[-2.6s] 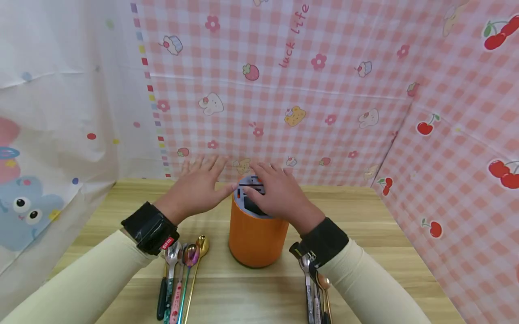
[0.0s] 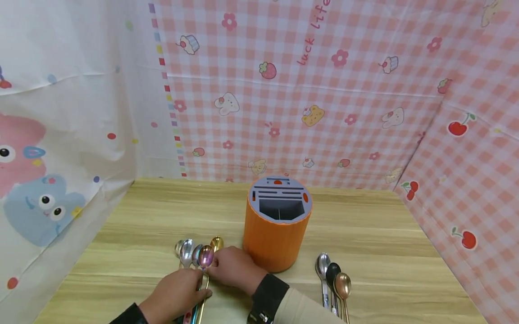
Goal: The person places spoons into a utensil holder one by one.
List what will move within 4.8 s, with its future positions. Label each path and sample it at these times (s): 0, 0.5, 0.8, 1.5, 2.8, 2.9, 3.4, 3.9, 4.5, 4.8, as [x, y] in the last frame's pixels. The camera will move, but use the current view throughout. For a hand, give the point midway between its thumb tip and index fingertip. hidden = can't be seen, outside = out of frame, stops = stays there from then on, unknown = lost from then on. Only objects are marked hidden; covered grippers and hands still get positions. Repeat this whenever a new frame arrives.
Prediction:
long gold spoon: [208, 280] [208, 280] [209, 280] [209, 274] [211, 254] [210, 252] [212, 243] [220, 231] [235, 216] [240, 211]
left hand: [207, 286] [209, 288] [207, 290] [211, 287] [215, 273] [215, 271] [216, 263] [224, 253] [237, 240] [242, 235]
right hand: [214, 267] [215, 265] [216, 264] [213, 262] [210, 235] [210, 233] [212, 225] [220, 214] [235, 199] [241, 195]

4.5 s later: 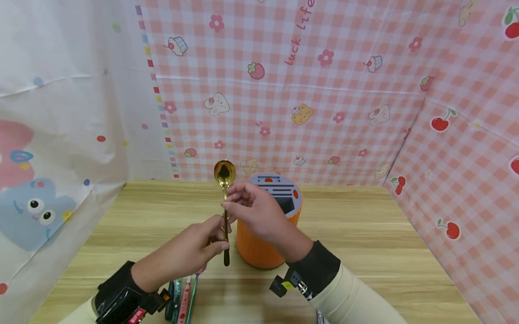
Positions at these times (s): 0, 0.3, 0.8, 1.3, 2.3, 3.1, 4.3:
long gold spoon: [225, 213] [231, 208] [241, 190] [254, 168] [255, 182] [253, 200] [252, 196]
left hand: [228, 238] [233, 232] [244, 212] [254, 192] unknown
right hand: [226, 198] [231, 193] [241, 177] [255, 157] [255, 170] [257, 177] [214, 215]

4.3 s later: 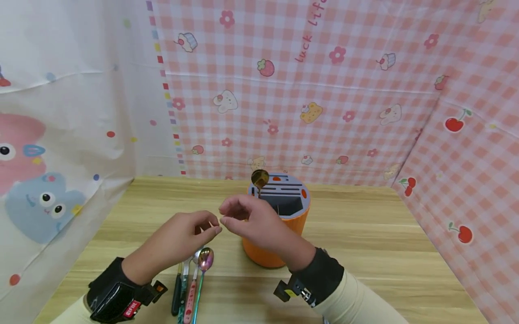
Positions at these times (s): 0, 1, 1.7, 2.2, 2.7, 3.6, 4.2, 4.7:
iridescent rainbow spoon: [200, 288] [200, 288] [198, 291] [199, 290] [199, 291] [200, 292] [205, 282] [207, 277]
left hand: [221, 228] [209, 268] [206, 287] [203, 294] [200, 295] [201, 293] [207, 292] [211, 285]
right hand: [223, 214] [205, 253] [207, 273] [205, 276] [205, 276] [209, 279] [208, 267] [209, 253]

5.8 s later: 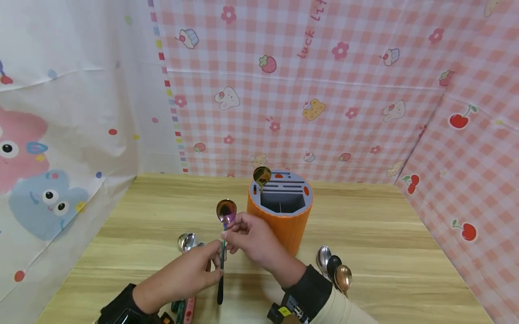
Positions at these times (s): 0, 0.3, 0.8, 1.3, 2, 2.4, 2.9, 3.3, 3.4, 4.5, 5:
iridescent rainbow spoon: [223, 252] [227, 247] [233, 235] [247, 215] [266, 187] [278, 172] [281, 174] [281, 168] [280, 171] [266, 194] [257, 190]
left hand: [225, 262] [229, 257] [234, 247] [245, 231] [261, 207] [270, 195] [271, 192] [271, 189] [270, 189] [250, 195] [239, 209]
right hand: [225, 229] [228, 224] [235, 214] [247, 197] [264, 173] [274, 160] [276, 162] [277, 158] [276, 160] [266, 184] [248, 199]

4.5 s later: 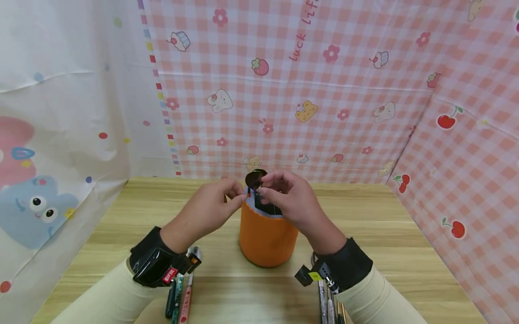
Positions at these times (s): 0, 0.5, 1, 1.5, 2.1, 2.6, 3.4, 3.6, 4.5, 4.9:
left hand: [244, 197] [233, 212] [218, 229] [210, 243] [196, 262] [189, 275] [191, 287] [191, 288] [191, 286] [197, 285]
right hand: [260, 187] [242, 202] [220, 222] [207, 236] [198, 252] [192, 265] [191, 278] [192, 277] [194, 269] [197, 267]

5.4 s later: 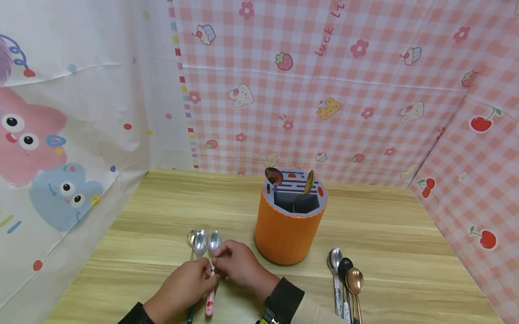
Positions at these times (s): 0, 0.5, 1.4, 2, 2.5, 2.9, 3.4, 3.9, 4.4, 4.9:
silver spoon with pink handle: [212, 274] [215, 268] [223, 256] [231, 248] [238, 243] [242, 240] [246, 235] [251, 231] [259, 223] [269, 215]
left hand: [216, 273] [218, 268] [226, 257] [233, 251] [240, 248] [243, 245] [248, 242] [253, 238] [260, 232] [268, 223]
right hand: [214, 255] [221, 248] [226, 231] [233, 224] [240, 221] [244, 218] [249, 214] [254, 211] [262, 203] [270, 195]

